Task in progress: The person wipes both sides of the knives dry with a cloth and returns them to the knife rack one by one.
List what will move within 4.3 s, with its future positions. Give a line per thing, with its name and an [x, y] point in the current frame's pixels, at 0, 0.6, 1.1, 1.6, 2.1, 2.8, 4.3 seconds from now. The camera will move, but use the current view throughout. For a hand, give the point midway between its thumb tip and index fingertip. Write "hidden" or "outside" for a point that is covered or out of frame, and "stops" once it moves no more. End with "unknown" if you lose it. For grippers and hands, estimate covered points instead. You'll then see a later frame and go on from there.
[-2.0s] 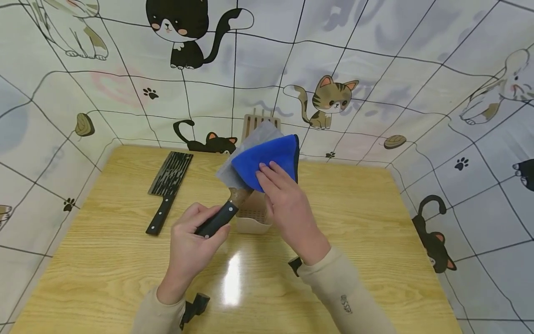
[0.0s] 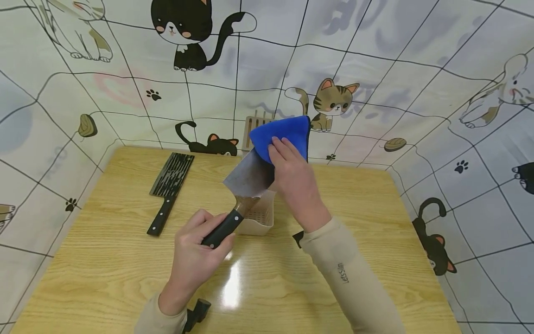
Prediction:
steel cleaver with black handle: [246, 188] [243, 192] [240, 196] [240, 197] [241, 200] [241, 203] [245, 190]
blue cloth: [282, 138] [271, 156] [269, 163] [265, 166] [264, 167] [264, 168] [287, 148]
right hand: [277, 151] [262, 171] [256, 182] [256, 185] [253, 188] [246, 184] [283, 162]

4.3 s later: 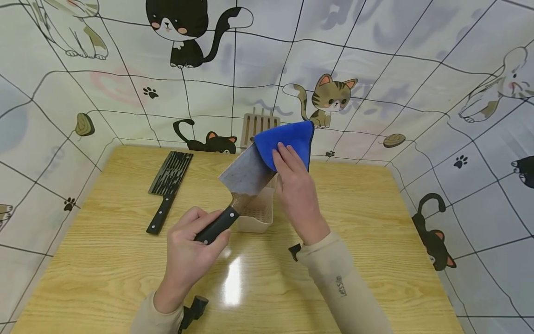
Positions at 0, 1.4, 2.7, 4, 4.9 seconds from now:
steel cleaver with black handle: [243, 187] [241, 182] [243, 182] [243, 159] [244, 157]
blue cloth: [285, 145] [278, 155] [262, 171] [237, 197] [238, 195]
right hand: [281, 159] [272, 172] [252, 193] [230, 223] [231, 222]

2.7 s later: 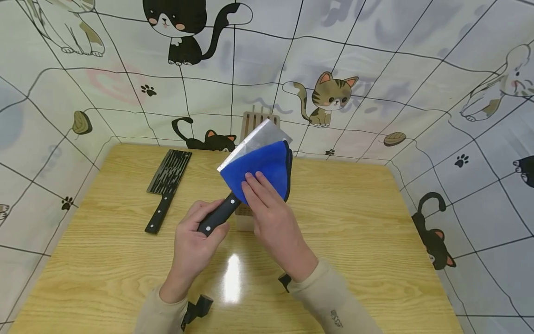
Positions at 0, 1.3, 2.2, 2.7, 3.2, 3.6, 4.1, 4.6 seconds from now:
steel cleaver with black handle: [242, 181] [243, 158] [243, 157] [245, 153] [243, 180] [242, 181] [244, 176] [240, 181]
blue cloth: [261, 171] [236, 196] [237, 194] [238, 192] [264, 169] [277, 160] [279, 159] [267, 164]
right hand: [251, 193] [229, 223] [230, 222] [234, 218] [258, 192] [275, 180] [279, 175] [267, 186]

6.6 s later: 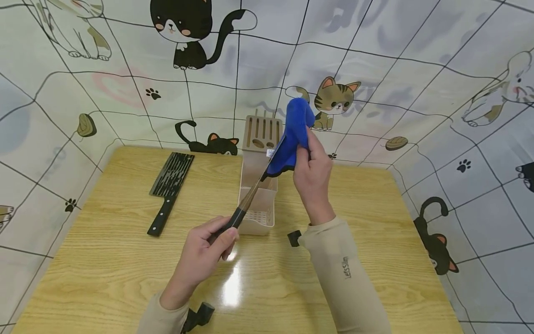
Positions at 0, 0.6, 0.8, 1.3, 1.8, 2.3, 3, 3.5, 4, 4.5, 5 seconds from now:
steel cleaver with black handle: [256, 186] [250, 182] [250, 183] [248, 182] [247, 182] [243, 178] [236, 180] [238, 180] [229, 178] [230, 178] [233, 164]
blue cloth: [294, 134] [284, 142] [284, 142] [280, 141] [278, 140] [267, 149] [257, 156] [260, 154] [251, 160] [254, 159] [248, 169]
left hand: [239, 234] [236, 225] [236, 225] [236, 223] [236, 224] [233, 223] [230, 220] [230, 221] [226, 216] [226, 218] [224, 213]
right hand: [305, 133] [291, 143] [292, 145] [283, 151] [281, 152] [268, 162] [259, 172] [261, 170] [254, 178] [257, 176] [249, 188]

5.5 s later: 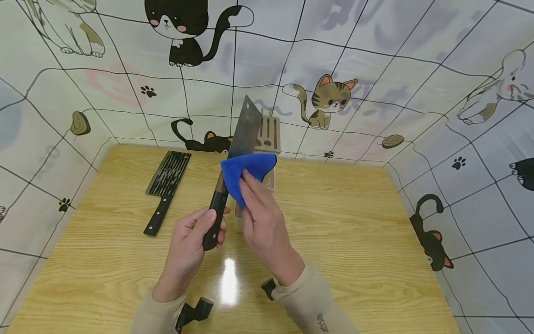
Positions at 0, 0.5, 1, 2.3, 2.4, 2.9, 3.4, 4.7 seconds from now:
steel cleaver with black handle: [233, 160] [233, 159] [233, 160] [230, 182] [229, 182] [227, 173] [225, 174] [240, 162]
blue cloth: [245, 173] [241, 177] [237, 179] [242, 172] [239, 176] [231, 199] [227, 210] [243, 184]
left hand: [225, 212] [223, 213] [221, 214] [223, 216] [221, 216] [217, 214] [216, 207] [225, 216]
right hand: [246, 190] [239, 197] [238, 199] [240, 192] [237, 196] [228, 222] [225, 234] [241, 202]

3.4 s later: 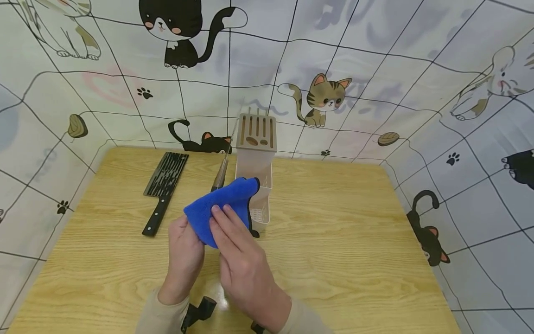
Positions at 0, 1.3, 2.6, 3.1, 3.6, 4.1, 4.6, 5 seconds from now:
steel cleaver with black handle: [221, 173] [236, 161] [232, 166] [236, 168] [232, 179] stops
blue cloth: [223, 208] [238, 183] [230, 192] [242, 178] [250, 171] [250, 171] [261, 161] [259, 164]
left hand: [212, 205] [222, 215] [218, 211] [227, 215] [228, 217] stops
right hand: [220, 232] [236, 200] [233, 211] [245, 189] [256, 176] [256, 175] [266, 163] [261, 166]

